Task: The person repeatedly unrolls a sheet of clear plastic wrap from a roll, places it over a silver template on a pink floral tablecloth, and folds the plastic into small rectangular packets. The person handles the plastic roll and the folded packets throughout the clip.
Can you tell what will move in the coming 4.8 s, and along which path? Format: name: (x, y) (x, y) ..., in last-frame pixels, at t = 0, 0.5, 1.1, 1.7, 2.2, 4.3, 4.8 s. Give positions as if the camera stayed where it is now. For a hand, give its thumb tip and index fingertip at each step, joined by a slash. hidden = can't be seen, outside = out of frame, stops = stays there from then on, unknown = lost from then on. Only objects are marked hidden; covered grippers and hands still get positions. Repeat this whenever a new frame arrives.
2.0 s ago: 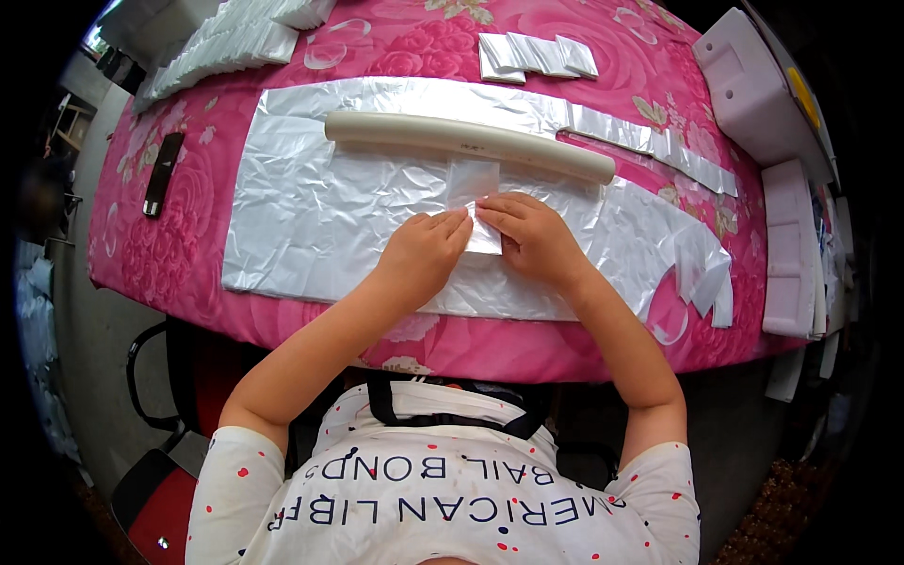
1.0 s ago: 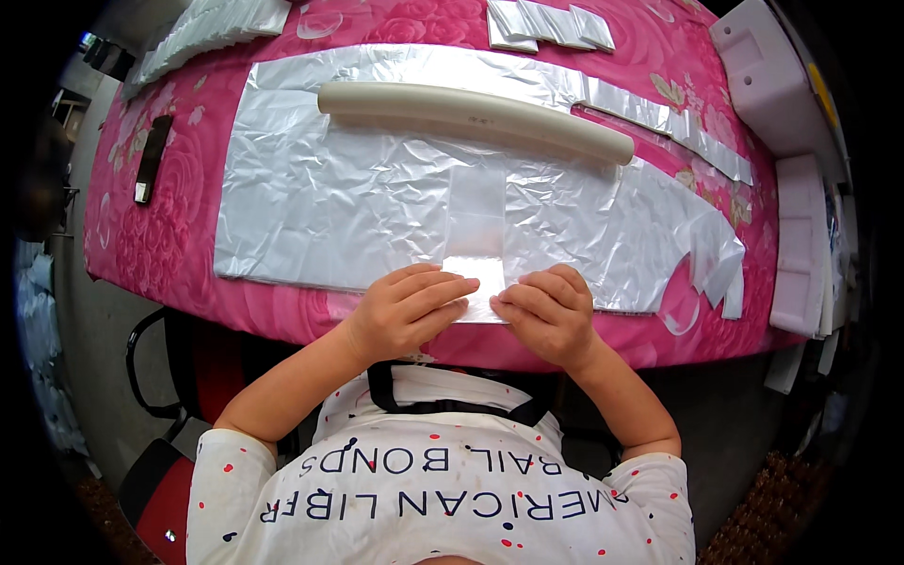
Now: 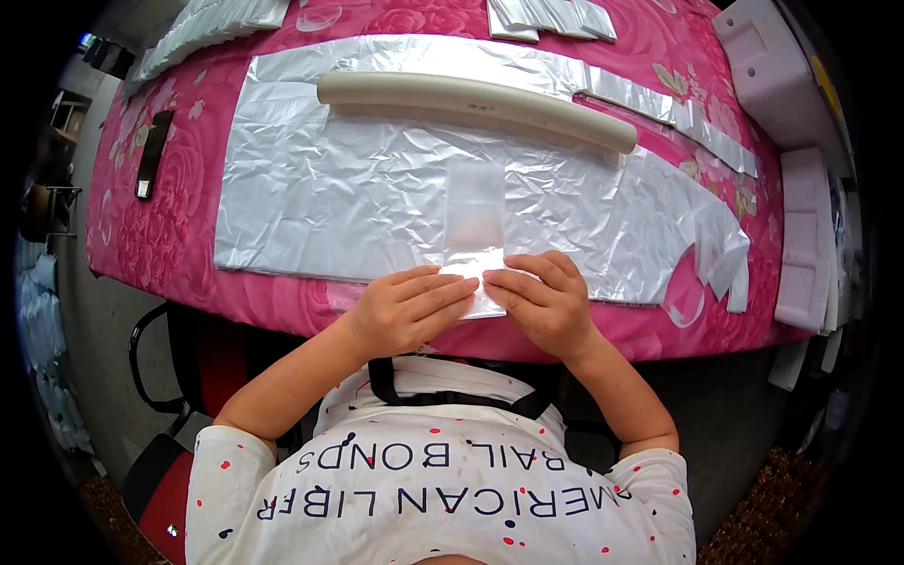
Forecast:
white plastic tube: (479, 99) (479, 99) (479, 99) (479, 99) (479, 99) (479, 99) (477, 192)
thin translucent plastic sheet: (473, 243) (469, 251) (473, 224) (487, 218) (482, 226) (595, 15) (605, 22)
left hand: (454, 310)/(468, 296) (440, 293)/(457, 274) (447, 253)/(438, 202) (503, 268)/(489, 188) (509, 272)/(465, 177) (391, 310)/(393, 279) (485, 260)/(485, 180)
right hand: (501, 295)/(495, 284) (500, 291)/(486, 278) (497, 237)/(497, 243) (493, 218)/(504, 239) (508, 247)/(523, 245) (573, 40)/(588, 31) (505, 279)/(513, 224)

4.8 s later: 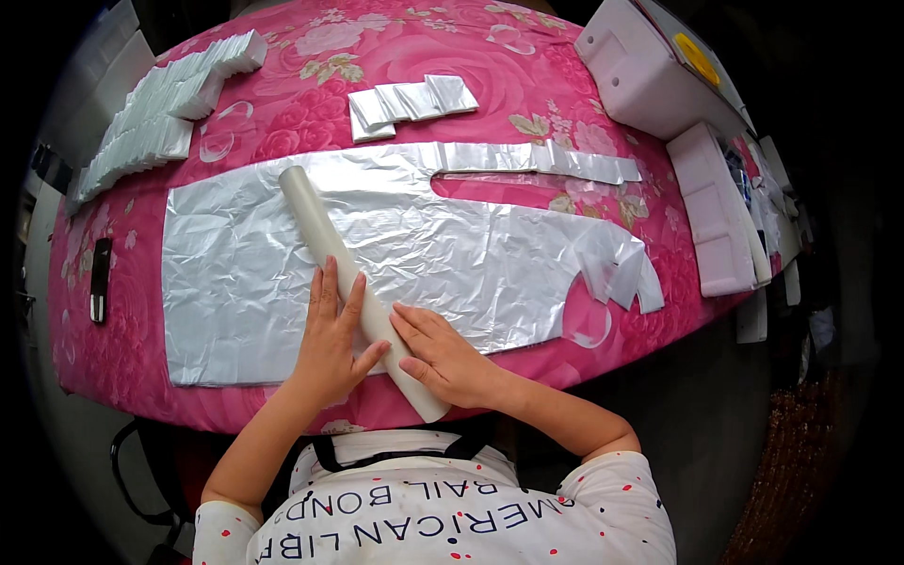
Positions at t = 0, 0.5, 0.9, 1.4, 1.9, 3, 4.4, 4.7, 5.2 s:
white plastic tube: (356, 294) (400, 297) (410, 298) (412, 296) (409, 297) (414, 297) (435, 302) stops
thin translucent plastic sheet: (403, 254) (403, 254) (403, 254) (403, 254) (431, 259) (440, 257) (369, 251) (369, 245) (375, 246)
left hand: (384, 345)/(366, 279) (422, 348)/(420, 288) (433, 348)/(433, 291) (434, 346)/(438, 291) (435, 347)/(437, 293) (443, 343)/(442, 285) (412, 302)/(406, 254) stops
right hand: (405, 357)/(403, 308) (615, 259)/(633, 240) (470, 297)/(471, 257) (618, 248)/(622, 234) (620, 248)/(623, 245) (570, 279)/(577, 275) (441, 402)/(469, 399) (416, 241)/(438, 273) (599, 146)/(591, 131)

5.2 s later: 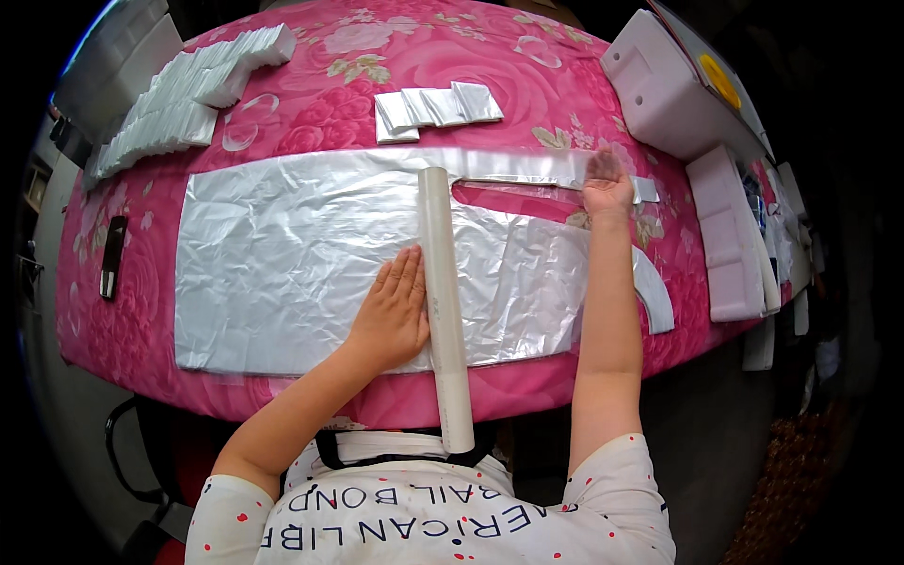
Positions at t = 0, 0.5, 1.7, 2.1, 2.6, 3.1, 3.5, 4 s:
white plastic tube: (444, 308) (444, 308) (453, 306) (445, 306) (445, 308) (365, 306) (258, 304) (220, 285)
thin translucent plastic sheet: (388, 247) (371, 237) (319, 273) (336, 264) (320, 265) (278, 262) (253, 267) (237, 258)
left hand: (420, 312)/(419, 260) (423, 307)/(420, 257) (279, 336)/(274, 285) (268, 292)/(274, 250) (426, 326)/(424, 276) (281, 346)/(285, 310) (208, 398)/(203, 369) (246, 399)/(199, 361)
right hand: (616, 162)/(609, 147) (273, 225)/(273, 210) (438, 342)/(423, 312) (435, 335)/(418, 309) (449, 350)/(446, 297) (320, 383)/(301, 339) (260, 321)/(245, 293) (191, 299)/(184, 264)

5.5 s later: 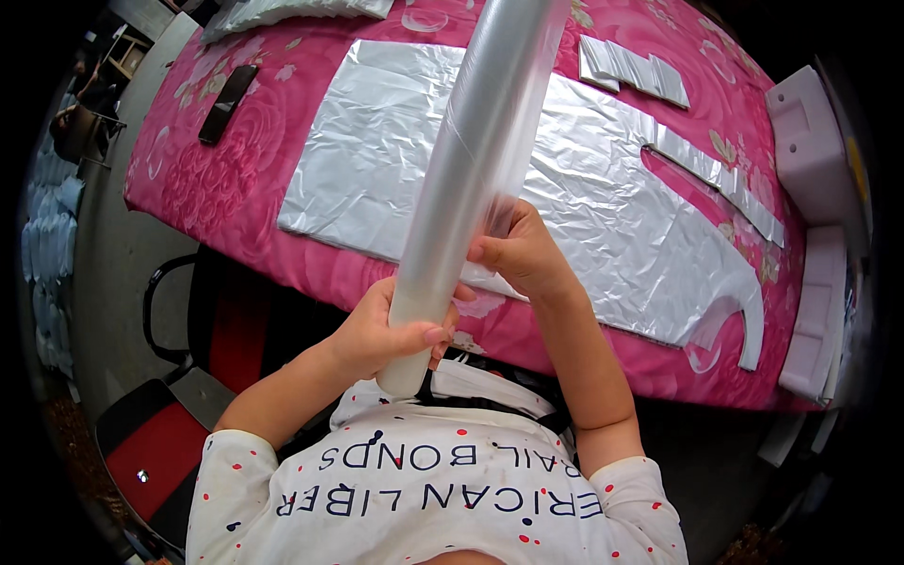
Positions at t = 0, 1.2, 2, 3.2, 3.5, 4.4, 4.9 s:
white plastic tube: (470, 155) (507, 163) (449, 292) (512, 237) (535, 215) (670, 180) (554, 231)
thin translucent plastic sheet: (487, 127) (527, 137) (491, 267) (530, 223) (533, 232) (541, 222) (534, 221)
left hand: (448, 333)/(467, 297) (452, 253)/(468, 256) (411, 340)/(409, 350) (482, 235)/(493, 203) (491, 334)/(525, 280) (485, 369)/(533, 313) (511, 372)/(545, 323)
right hand: (469, 251)/(453, 219) (451, 296)/(459, 274) (589, 193)/(581, 198) (604, 144)/(602, 150) (588, 136)/(588, 144) (673, 232)/(689, 197) (588, 248)/(578, 210)

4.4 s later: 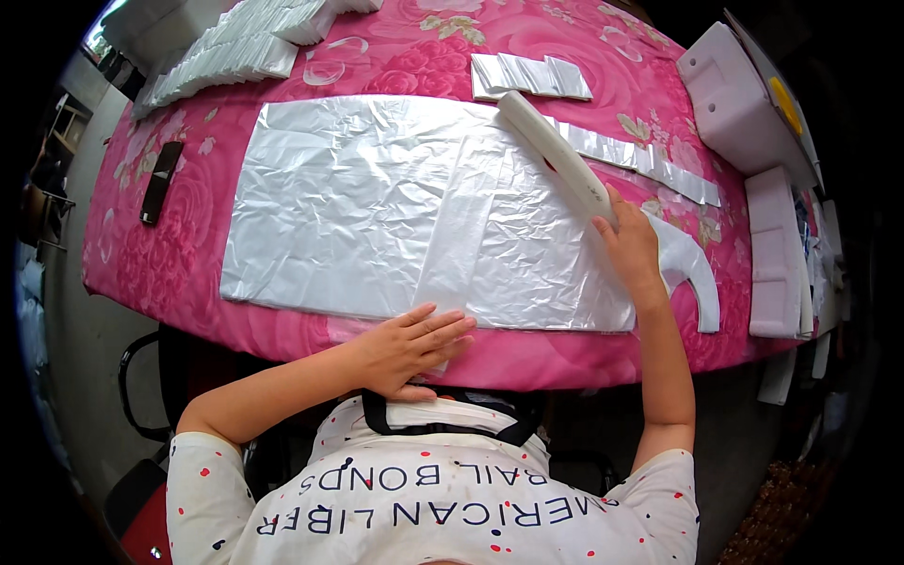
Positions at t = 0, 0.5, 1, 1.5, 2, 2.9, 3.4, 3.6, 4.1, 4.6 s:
white plastic tube: (579, 177) (467, 255) (470, 150) stops
thin translucent plastic sheet: (458, 247) (453, 248) (452, 258) (453, 275) (457, 270) (458, 215) (460, 219) (460, 221) (455, 274) (446, 246)
left hand: (436, 396)/(468, 335) (463, 394)/(484, 341) (437, 390)/(469, 352) (426, 386)/(440, 357) (447, 356)/(447, 260) (462, 300)/(456, 239) (437, 263)/(454, 231) (434, 268)/(455, 241) (426, 320)/(450, 287) (429, 270)/(405, 221)
right hand: (594, 225)/(604, 187) (508, 262)/(488, 229) (502, 176)/(488, 142) (484, 317)/(455, 290) (484, 286)/(472, 272) (474, 265)/(477, 230) (489, 247)/(464, 220) (488, 247)/(464, 229) (482, 297)/(467, 286) (465, 250)/(477, 264)

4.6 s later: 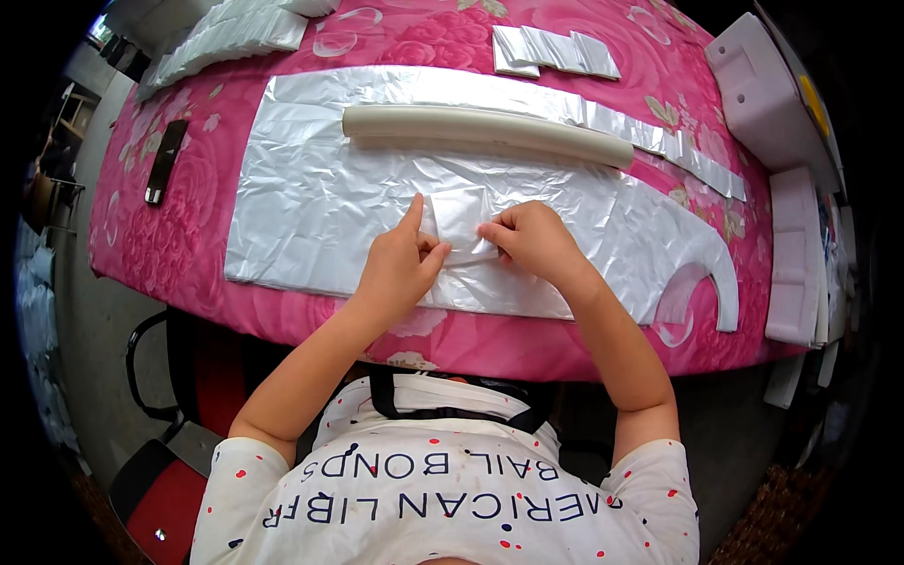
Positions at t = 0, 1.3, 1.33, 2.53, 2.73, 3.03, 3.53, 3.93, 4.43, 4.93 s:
white plastic tube: (490, 130) (490, 130) (490, 130) (490, 130) (490, 130) (490, 130) (478, 209) (520, 220) stops
thin translucent plastic sheet: (462, 226) (475, 222) (468, 223) (569, 51) (587, 68) (598, 55) (616, 74) stops
left hand: (444, 250)/(419, 198) (484, 275)/(455, 194) (474, 281)/(445, 200) (381, 336)/(379, 300) (385, 336)/(385, 301) (392, 339)/(391, 302) (499, 294)/(499, 217) (523, 302)/(539, 257) stops
right hand: (482, 230)/(495, 245) (494, 230)/(498, 213) (479, 225)/(481, 202) (583, 47)/(580, 50) (608, 63)/(614, 65) (572, 102)/(582, 82) (520, 277)/(519, 235) (685, 255)/(700, 233) (626, 250)/(647, 216) (716, 271)/(723, 260)

